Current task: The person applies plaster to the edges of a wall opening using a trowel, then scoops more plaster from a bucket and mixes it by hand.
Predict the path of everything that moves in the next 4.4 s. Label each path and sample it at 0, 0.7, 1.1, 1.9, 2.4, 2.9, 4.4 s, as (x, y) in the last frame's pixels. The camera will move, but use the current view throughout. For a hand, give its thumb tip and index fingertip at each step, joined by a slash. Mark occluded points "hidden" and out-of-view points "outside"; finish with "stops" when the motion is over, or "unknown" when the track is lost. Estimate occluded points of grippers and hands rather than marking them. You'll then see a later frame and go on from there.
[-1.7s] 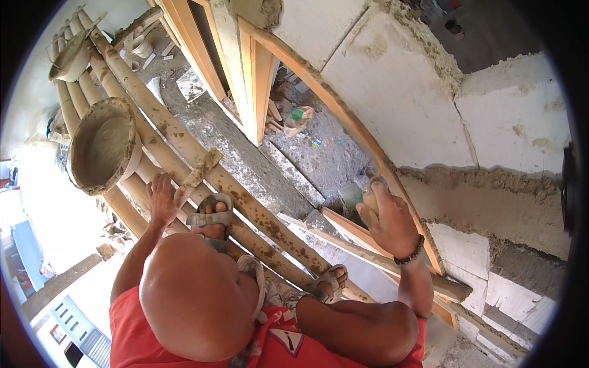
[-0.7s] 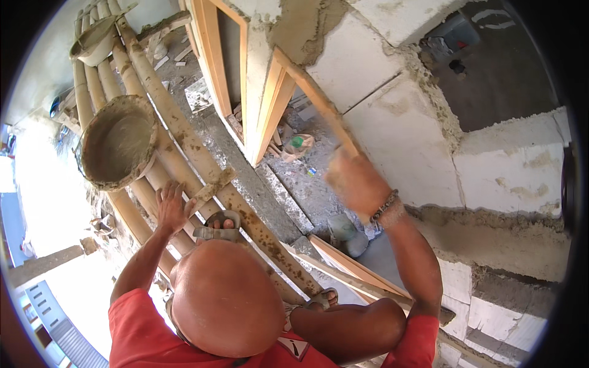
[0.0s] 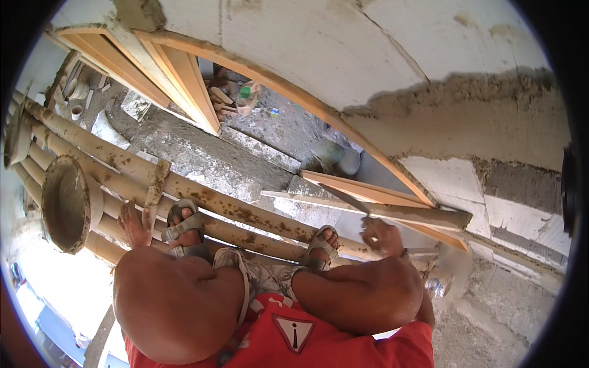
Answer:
steel trowel with wooden handle: (357, 208) (419, 199) (400, 205) (406, 190) (390, 188) (359, 170) (354, 172)
left hand: (219, 235)/(204, 222) (262, 241)/(254, 236) (373, 261)/(358, 259) (155, 273)/(151, 274) (160, 275)/(153, 276) (165, 272)/(155, 270) (149, 214)/(136, 203)
right hand: (362, 237)/(365, 234) (418, 220)/(424, 209) (407, 229)/(413, 217) (402, 213)/(407, 199) (387, 211)/(392, 201) (362, 203)/(365, 189) (344, 190)/(352, 175)

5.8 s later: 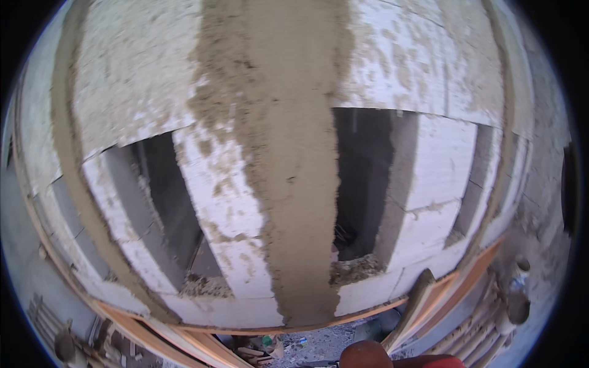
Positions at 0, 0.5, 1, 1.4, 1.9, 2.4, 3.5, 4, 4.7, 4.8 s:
steel trowel with wooden handle: hidden hidden hidden (363, 365) (432, 313) (421, 320) (439, 316) (444, 323) (468, 300) (465, 304)
left hand: outside outside outside outside outside outside (198, 337)/(193, 324) (424, 298)/(432, 278) (406, 304)/(413, 301) (403, 304)/(411, 300)
right hand: (325, 358)/(325, 354) outside outside outside (417, 334)/(425, 327) (409, 339)/(417, 336) (428, 333)/(428, 335) (439, 334)/(437, 337) (470, 303)/(464, 308) (465, 306)/(459, 311)

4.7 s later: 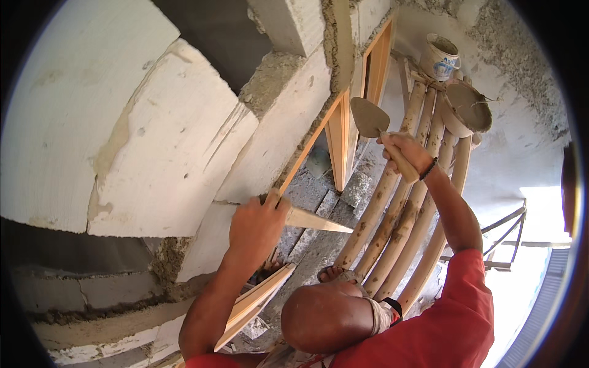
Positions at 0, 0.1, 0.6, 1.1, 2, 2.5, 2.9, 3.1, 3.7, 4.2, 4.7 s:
steel trowel with wooden handle: (379, 132) (378, 139) (376, 158) (363, 137) (367, 208) (398, 230) (413, 215) (412, 205) (390, 157) (363, 107) (346, 105)
left hand: (272, 217)/(279, 203) (267, 220)/(275, 204) (262, 211)/(268, 185) (284, 220)/(280, 176) (265, 175)/(245, 145) (273, 165)/(256, 139) (278, 164)/(261, 136) (272, 162)/(255, 135) (187, 142)/(148, 123) (168, 141)/(121, 132) (162, 141)/(117, 133)
right hand: (386, 136)/(381, 145) (380, 143)/(376, 152) (374, 171)/(372, 174) (359, 166)/(356, 161) (371, 227)/(373, 219) (396, 250)/(400, 246) (413, 240)/(418, 237) (415, 231)/(419, 228) (394, 172)/(388, 177) (365, 121)/(360, 125) (347, 117)/(341, 121)

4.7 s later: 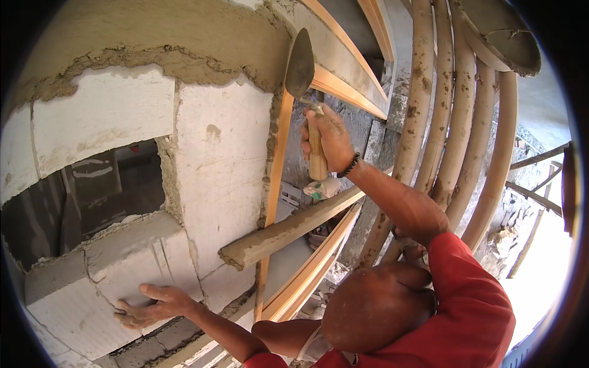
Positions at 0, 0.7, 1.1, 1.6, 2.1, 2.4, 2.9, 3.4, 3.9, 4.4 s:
steel trowel with wooden handle: (304, 92) (294, 97) (288, 93) (292, 93) (292, 94) (292, 94) (311, 87) (298, 85) (319, 66) (298, 83)
right hand: (310, 112)/(307, 118) (300, 117)/(300, 124) (298, 117)/(299, 123) (298, 113)/(301, 125) (295, 112)/(294, 120) (295, 111)/(295, 121) (316, 104)/(316, 115) (302, 102)/(304, 116) (318, 85)/(317, 96) (304, 100)/(305, 109)

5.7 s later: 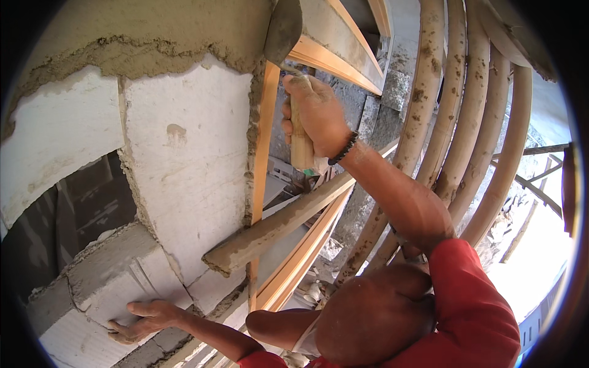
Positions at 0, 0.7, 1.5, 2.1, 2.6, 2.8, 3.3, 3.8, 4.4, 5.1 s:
steel trowel with wooden handle: (284, 60) (330, 113) (301, 76) (298, 72) (294, 84) (299, 139) (293, 75) (281, 77) (293, 69) (298, 72)
right hand: (286, 79)/(288, 93) (336, 135)/(330, 150) (304, 97)/(303, 108) (300, 94)/(301, 106) (297, 105)/(299, 120) (309, 156)/(310, 165) (300, 95)/(298, 108) (285, 98)/(286, 109) (297, 89)/(301, 104) (302, 93)/(305, 107)

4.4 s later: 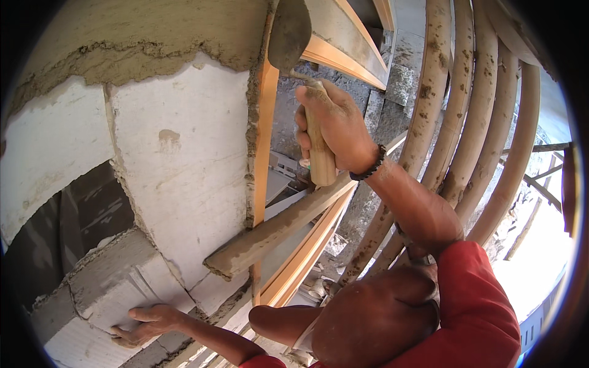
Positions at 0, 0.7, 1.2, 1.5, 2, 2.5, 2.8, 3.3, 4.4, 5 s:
steel trowel with wooden handle: (293, 66) (298, 69) (339, 69) (362, 45) (348, 31) (366, 31) (347, 21) (390, 56) (379, 44) (348, 22)
right hand: (298, 88)/(302, 104) (303, 92)/(306, 107) (352, 95)/(355, 92) (373, 87)/(377, 68) (365, 73)/(368, 54) (390, 76)/(392, 59) (373, 64)/(374, 44) (412, 93)/(412, 78) (396, 91)/(399, 78) (372, 68)/(375, 49)

